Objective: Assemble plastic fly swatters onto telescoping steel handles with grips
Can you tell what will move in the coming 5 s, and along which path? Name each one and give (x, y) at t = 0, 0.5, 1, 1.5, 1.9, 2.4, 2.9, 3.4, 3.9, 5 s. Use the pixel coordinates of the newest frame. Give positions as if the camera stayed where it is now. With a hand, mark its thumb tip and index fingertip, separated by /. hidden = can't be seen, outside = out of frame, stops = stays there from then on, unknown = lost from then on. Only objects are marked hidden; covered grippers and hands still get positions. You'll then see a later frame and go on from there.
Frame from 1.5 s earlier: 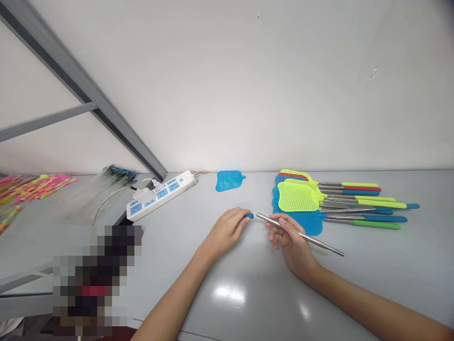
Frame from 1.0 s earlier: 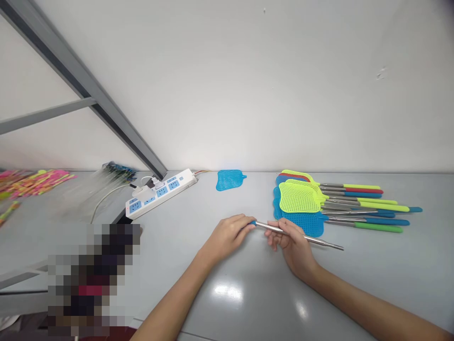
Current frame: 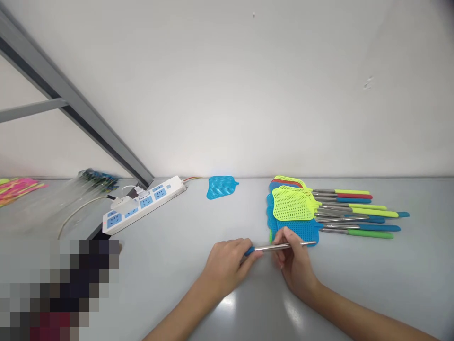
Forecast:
telescoping steel rod: (273, 248) (276, 267) (273, 273) (241, 240) (240, 254) (239, 257) (245, 239) (248, 234) (246, 237) (244, 238)
blue handle grip: (234, 256) (252, 287) (247, 302) (254, 266) (260, 268) (261, 268) (262, 255) stops
left hand: (260, 253)/(247, 262) (270, 268)/(268, 297) (269, 264)/(273, 294) (240, 231)/(244, 231) (211, 216)/(215, 228) (214, 221)/(217, 239) (205, 213)/(225, 213) (223, 221)/(221, 206) (216, 213)/(212, 199) (217, 212)/(215, 200)
right hand: (286, 230)/(278, 245) (277, 238)/(274, 263) (274, 240)/(271, 268) (258, 255)/(243, 241) (252, 262)/(242, 269) (253, 263)/(242, 270) (261, 245)/(248, 251) (265, 241)/(251, 245) (262, 243)/(247, 249) (262, 245)/(247, 250)

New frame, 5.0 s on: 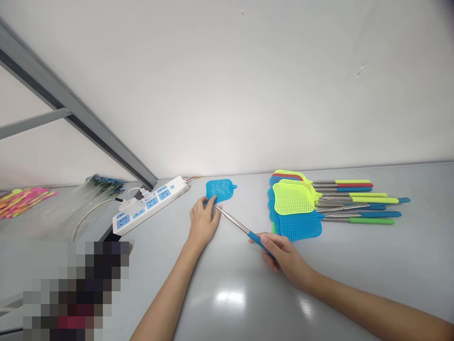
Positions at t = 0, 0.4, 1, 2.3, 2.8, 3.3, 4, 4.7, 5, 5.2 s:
blue plastic fly swatter head: (220, 189) (220, 192) (219, 194) (220, 194) (219, 194) (222, 195) (220, 197) (225, 211) (228, 230) (225, 230)
telescoping steel rod: (247, 231) (246, 232) (245, 234) (245, 235) (244, 235) (246, 234) (248, 230) (252, 227) (263, 218) (275, 221)
blue handle grip: (265, 246) (264, 248) (264, 248) (263, 249) (264, 249) (264, 247) (265, 247) (269, 244) (281, 233) (299, 229)
left hand: (219, 208)/(217, 197) (219, 208)/(218, 200) (218, 207)/(215, 196) (218, 207)/(215, 197) (215, 202)/(214, 199) (222, 196)/(214, 190) (223, 202)/(214, 184) (226, 204)/(220, 195) (223, 213)/(228, 210) (219, 212)/(225, 208)
right hand: (264, 236)/(250, 242) (263, 237)/(249, 244) (262, 238)/(249, 245) (262, 238)/(249, 246) (261, 240)/(247, 246) (262, 238)/(249, 244) (265, 236)/(252, 242) (267, 234)/(255, 238) (276, 228)/(267, 225) (292, 229)/(281, 224)

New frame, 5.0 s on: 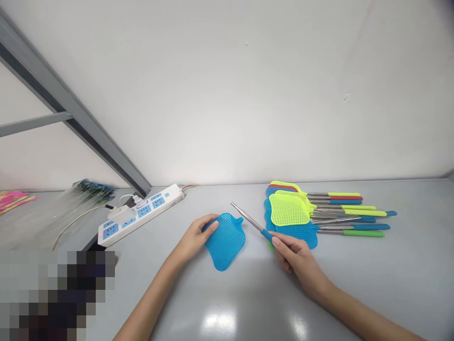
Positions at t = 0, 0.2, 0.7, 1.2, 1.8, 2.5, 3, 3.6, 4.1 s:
blue plastic fly swatter head: (225, 241) (222, 241) (223, 244) (224, 245) (223, 245) (222, 246) (225, 251) (224, 252) (221, 248)
telescoping steel rod: (260, 229) (273, 233) (281, 235) (278, 242) (281, 235) (281, 238) (280, 249) (280, 241) (282, 240)
blue handle grip: (278, 245) (296, 241) (302, 241) (298, 246) (302, 241) (302, 243) (299, 252) (302, 246) (303, 245)
right hand: (274, 239)/(264, 236) (289, 241)/(278, 236) (296, 241)/(285, 236) (292, 246)/(283, 240) (296, 239)/(286, 235) (297, 241)/(287, 239) (294, 251)/(284, 250) (295, 243)/(286, 242) (296, 243)/(287, 242)

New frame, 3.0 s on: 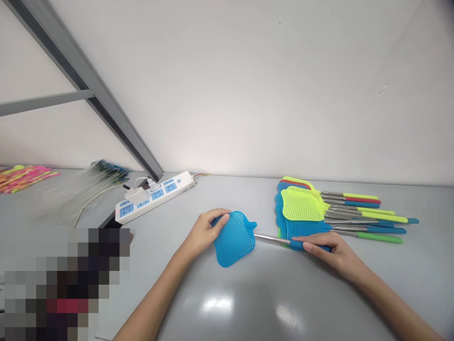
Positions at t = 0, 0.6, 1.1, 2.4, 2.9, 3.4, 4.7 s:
blue plastic fly swatter head: (235, 239) (234, 240) (231, 236) (228, 253) (227, 252) (224, 251) (219, 251)
telescoping steel rod: (290, 242) (291, 235) (292, 234) (293, 251) (290, 252) (288, 253) (280, 257)
blue handle grip: (311, 247) (314, 242) (315, 241) (313, 253) (310, 254) (308, 255) (300, 260)
left hand: (230, 216)/(235, 215) (230, 217)/(235, 218) (227, 214)/(233, 212) (235, 223)/(234, 233) (234, 222)/(233, 232) (235, 221)/(230, 233) (255, 241)/(246, 246)
right hand: (305, 246)/(294, 244) (307, 239)/(297, 237) (308, 239)/(297, 237) (306, 249)/(302, 263) (303, 250)/(301, 263) (301, 251)/(297, 264) (294, 253)/(301, 272)

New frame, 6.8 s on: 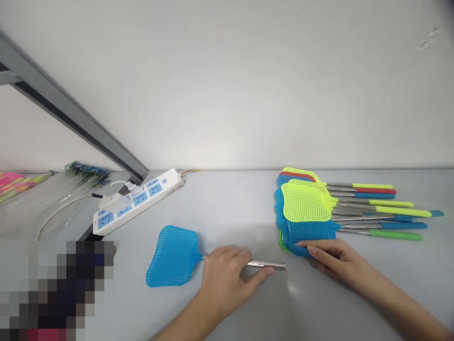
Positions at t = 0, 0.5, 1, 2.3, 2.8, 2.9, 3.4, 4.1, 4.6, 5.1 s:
blue plastic fly swatter head: (175, 256) (177, 255) (186, 251) (214, 224) (260, 282) (260, 279) (256, 272) (231, 256) (235, 245) (214, 261)
telescoping steel rod: (245, 262) (252, 264) (263, 265) (289, 233) (369, 288) (368, 283) (350, 266) (340, 259) (346, 266) (335, 277)
blue handle grip: (311, 252) (286, 254) (277, 266) stops
left hand: (269, 269)/(247, 271) (273, 272)/(255, 271) (275, 273)/(266, 269) (208, 215)/(214, 216) (260, 271)/(270, 256) (258, 268)/(269, 255) (253, 262)/(265, 252) (232, 245)/(241, 239) (242, 239)/(233, 211) (262, 269)/(268, 277)
right hand: (307, 247)/(303, 258) (300, 269)/(281, 249) (290, 276)/(274, 267) (315, 239)/(303, 235) (297, 261)/(292, 274) (298, 256)/(292, 270) (296, 248)/(293, 255) (305, 243)/(305, 250) (302, 244)/(301, 251) (294, 260)/(295, 270)

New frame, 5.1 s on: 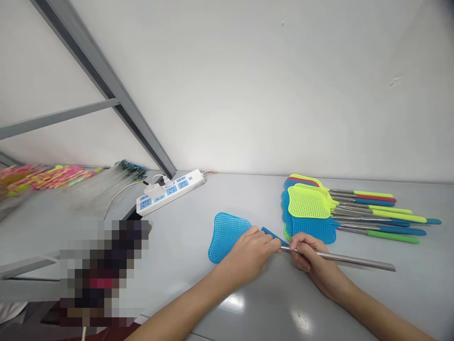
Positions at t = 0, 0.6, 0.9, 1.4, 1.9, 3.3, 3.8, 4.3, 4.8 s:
blue plastic fly swatter head: (229, 238) (216, 229) (217, 228) (207, 234) (214, 246) (201, 229) (206, 227) (205, 227) (199, 236)
telescoping steel rod: (328, 256) (322, 245) (320, 248) (314, 254) (319, 254) (317, 246) (317, 244) (312, 244) (306, 252)
left hand: (268, 248)/(272, 256) (255, 236)/(260, 243) (272, 243)/(271, 245) (270, 250)/(270, 254) (285, 266)/(273, 259) (269, 242)/(257, 246) (268, 238)/(260, 243) (277, 243)/(278, 242) (284, 253)/(278, 255)
right hand: (294, 243)/(295, 250) (302, 235)/(304, 241) (298, 236)/(297, 241) (295, 243)/(296, 251) (297, 243)/(298, 249) (307, 238)/(308, 244) (309, 235)/(309, 240) (304, 236)/(303, 241) (297, 244)/(297, 249)

